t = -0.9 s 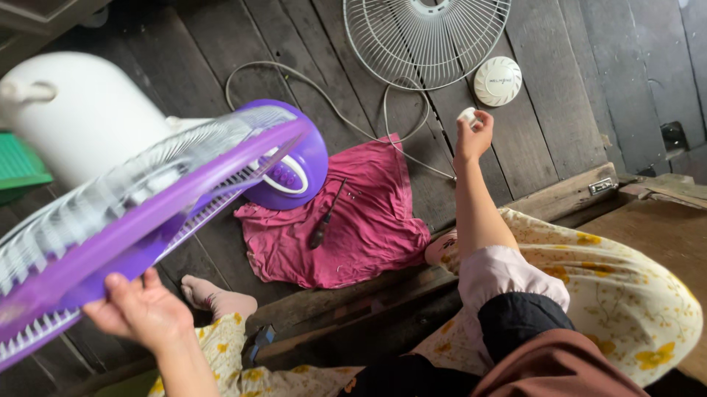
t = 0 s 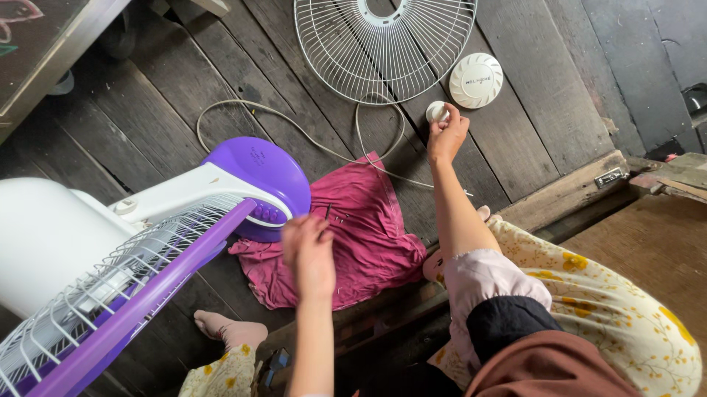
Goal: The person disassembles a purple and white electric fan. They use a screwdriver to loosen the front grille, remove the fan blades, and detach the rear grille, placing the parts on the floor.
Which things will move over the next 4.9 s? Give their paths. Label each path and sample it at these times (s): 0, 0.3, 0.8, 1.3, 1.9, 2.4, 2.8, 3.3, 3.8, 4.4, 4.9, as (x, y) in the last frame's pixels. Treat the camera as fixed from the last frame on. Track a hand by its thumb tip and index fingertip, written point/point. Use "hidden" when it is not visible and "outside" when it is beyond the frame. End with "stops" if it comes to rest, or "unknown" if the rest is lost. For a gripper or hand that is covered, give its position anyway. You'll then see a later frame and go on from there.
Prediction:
purple fan blades: (138, 320) (138, 320) (138, 320) (138, 320) (111, 346) (126, 319) (124, 331) (122, 337) (132, 329) (161, 357) (331, 251)
left hand: (313, 228)/(305, 223) (393, 160)/(390, 155) (364, 182)/(364, 173) (204, 280)/(182, 272) (143, 311)/(125, 296) (153, 287)/(146, 278) (159, 281)/(156, 272) (161, 278)/(156, 269) (179, 265)/(175, 255) (194, 309)/(186, 293) (311, 253)/(318, 247)
right hand: (434, 124)/(445, 107) (434, 120)/(447, 105) (419, 131)/(420, 122) (272, 221)/(257, 201) (173, 275)/(164, 238) (179, 255)/(169, 234) (172, 297)/(166, 258) (161, 314)/(142, 269) (155, 312)/(152, 278) (208, 304)/(198, 271) (354, 223)/(356, 202)

